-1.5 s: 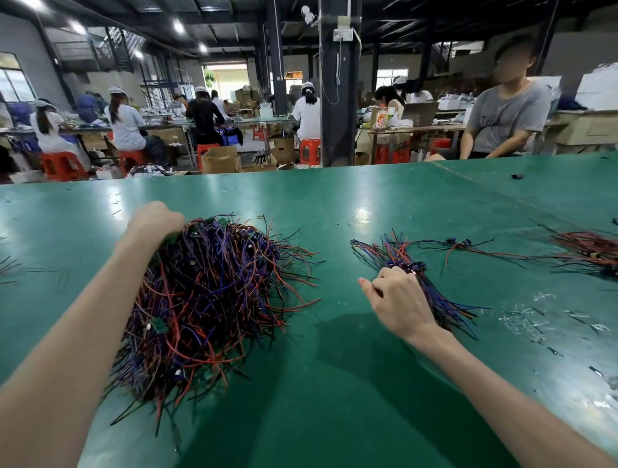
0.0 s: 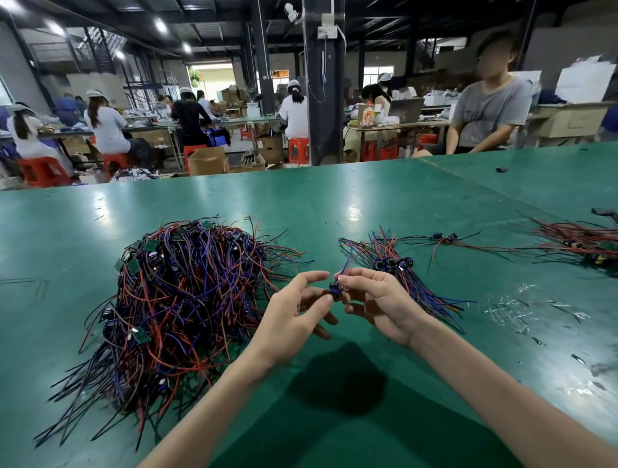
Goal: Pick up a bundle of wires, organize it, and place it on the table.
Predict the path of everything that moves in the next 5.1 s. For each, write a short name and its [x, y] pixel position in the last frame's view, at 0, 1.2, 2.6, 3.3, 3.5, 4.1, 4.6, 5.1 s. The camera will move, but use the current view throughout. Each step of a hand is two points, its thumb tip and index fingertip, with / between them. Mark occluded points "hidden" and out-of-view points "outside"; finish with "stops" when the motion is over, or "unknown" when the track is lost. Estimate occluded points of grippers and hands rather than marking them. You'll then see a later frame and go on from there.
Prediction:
small circuit board with red, black and blue wires: [335, 290] [345, 310] [337, 345] [334, 343] [333, 341] [335, 344] [322, 334] [323, 339]
left hand: [326, 298]/[329, 276] [349, 318]/[348, 319] [337, 338]/[336, 340] [334, 334]/[333, 338] [334, 331]/[334, 335] [336, 334]/[335, 339] [323, 326]/[323, 329] [323, 331]/[323, 334]
right hand: [336, 282]/[334, 280] [331, 293]/[330, 291] [362, 261]/[368, 266] [360, 275]/[358, 269] [345, 294]/[333, 288] [367, 266]/[368, 267] [368, 267]/[371, 263] [366, 271]/[365, 269]

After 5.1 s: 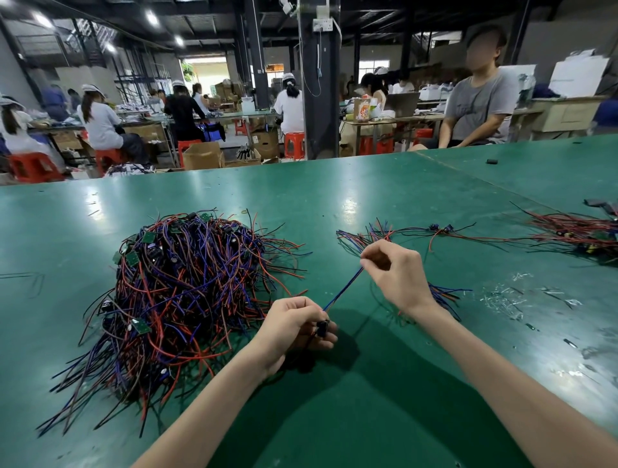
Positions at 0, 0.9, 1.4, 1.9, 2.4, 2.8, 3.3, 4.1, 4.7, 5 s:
small circuit board with red, black and blue wires: [323, 327] [321, 324] [318, 323] [325, 329] [330, 333] [333, 334] [328, 319] [330, 291] [343, 276] [350, 266]
left hand: [323, 319]/[324, 322] [322, 315]/[322, 320] [319, 314]/[320, 319] [328, 319]/[327, 324] [334, 323]/[330, 326] [337, 323]/[334, 328] [329, 307]/[328, 312] [327, 299]/[334, 307] [334, 309]/[332, 315] [334, 312]/[329, 320]
right hand: [365, 260]/[364, 259] [370, 259]/[374, 260] [370, 263]/[364, 260] [371, 259]/[374, 239] [377, 258]/[373, 251] [375, 251]/[384, 240] [369, 241]/[379, 240] [327, 279]/[334, 275] [335, 268]/[343, 267] [337, 277]/[340, 263]

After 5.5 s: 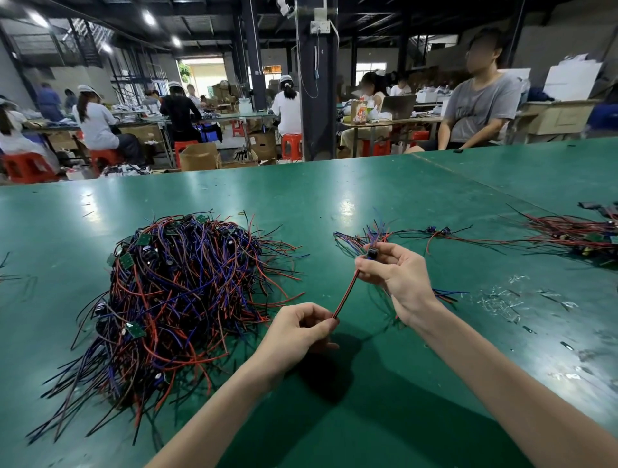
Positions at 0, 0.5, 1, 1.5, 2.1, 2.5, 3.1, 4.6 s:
small circuit board with red, black and blue wires: [372, 255] [378, 255] [371, 252] [366, 253] [382, 252] [379, 255] [399, 228] hidden
left hand: [336, 323]/[335, 325] [326, 312]/[323, 331] [309, 316]/[317, 323] [303, 311]/[313, 315] [331, 316]/[331, 326] [343, 321]/[343, 331] [326, 306]/[336, 316] [314, 294]/[320, 290]
right hand: [355, 262]/[365, 249] [360, 261]/[372, 249] [355, 259]/[364, 245] [354, 263]/[359, 249] [368, 259]/[375, 245] [366, 264]/[372, 245] [392, 235]/[395, 220] [367, 266]/[372, 262]

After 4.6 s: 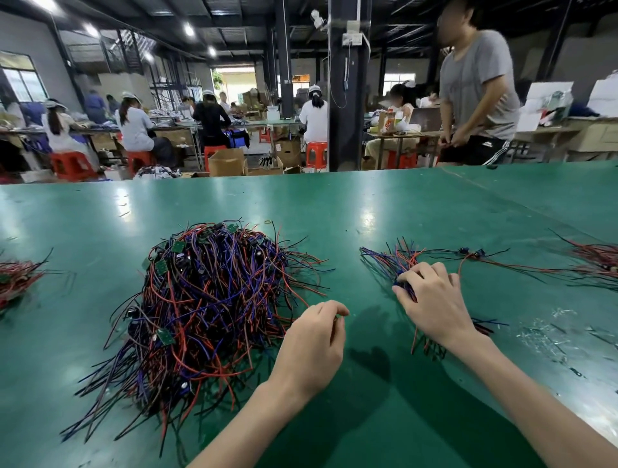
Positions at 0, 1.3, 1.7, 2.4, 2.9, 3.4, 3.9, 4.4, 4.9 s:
small circuit board with red, black and blue wires: hidden [222, 173] [343, 293] [351, 322] [351, 335] [353, 353] [348, 353] stops
left hand: [341, 313]/[346, 309] [216, 164]/[231, 164] [340, 296]/[348, 288] [357, 332]/[356, 321] [358, 323]/[360, 330] [365, 340]/[370, 344] [362, 340]/[357, 350] [358, 344]/[355, 353] [359, 345]/[357, 355]
right hand: [395, 286]/[400, 282] [385, 294]/[382, 293] [358, 291]/[350, 301] [355, 301]/[363, 306] [356, 297]/[364, 305] [378, 277]/[386, 284] [390, 271]/[400, 275] [397, 270]/[396, 277] [397, 268]/[394, 278]

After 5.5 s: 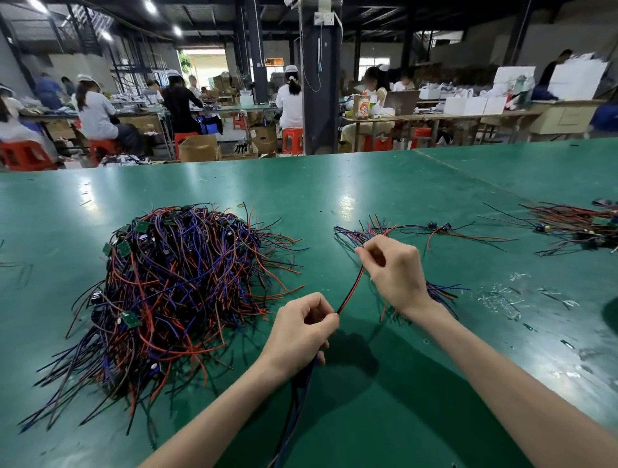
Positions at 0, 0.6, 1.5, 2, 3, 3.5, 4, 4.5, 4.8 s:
small circuit board with red, black and blue wires: [324, 331] [325, 326] [322, 318] [316, 297] [334, 269] [367, 244] [360, 251] [365, 234] [365, 231]
left hand: [333, 319]/[330, 328] [336, 314]/[332, 322] [331, 304]/[329, 311] [318, 281]/[320, 287] [332, 308]/[333, 314] [342, 312]/[341, 324] [340, 310]/[345, 315] [330, 325]/[334, 335] [335, 324]/[339, 334]
right hand: [362, 247]/[369, 256] [368, 240]/[371, 250] [356, 236]/[347, 251] [313, 292]/[313, 293] [323, 280]/[331, 284] [355, 254]/[364, 259] [348, 261]/[356, 266] [354, 249]/[357, 246] [355, 244]/[349, 233]

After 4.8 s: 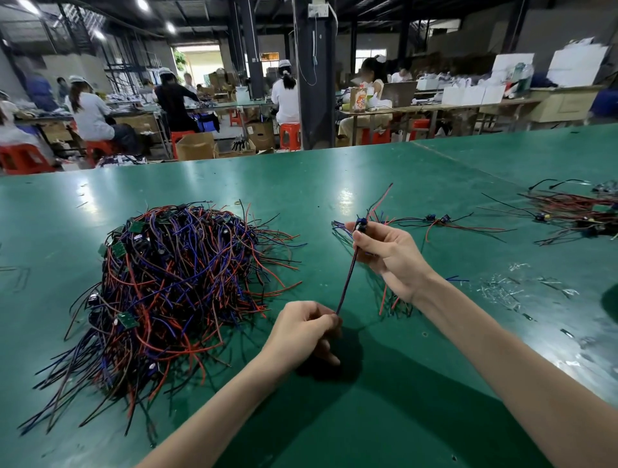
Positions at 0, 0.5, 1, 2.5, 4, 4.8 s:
small circuit board with red, black and blue wires: [361, 225] [383, 241] [378, 245] hidden hidden hidden
small circuit board with red, black and blue wires: hidden hidden hidden [160, 213] [159, 183] [161, 231]
left hand: [333, 318]/[338, 328] [342, 316]/[352, 328] [332, 314]/[342, 326] [171, 208]/[153, 204] [170, 149]/[158, 156] [170, 214]/[165, 214]
right hand: [351, 237]/[345, 227] [383, 242]/[384, 240] [383, 238]/[387, 237] [335, 284]/[339, 284] stops

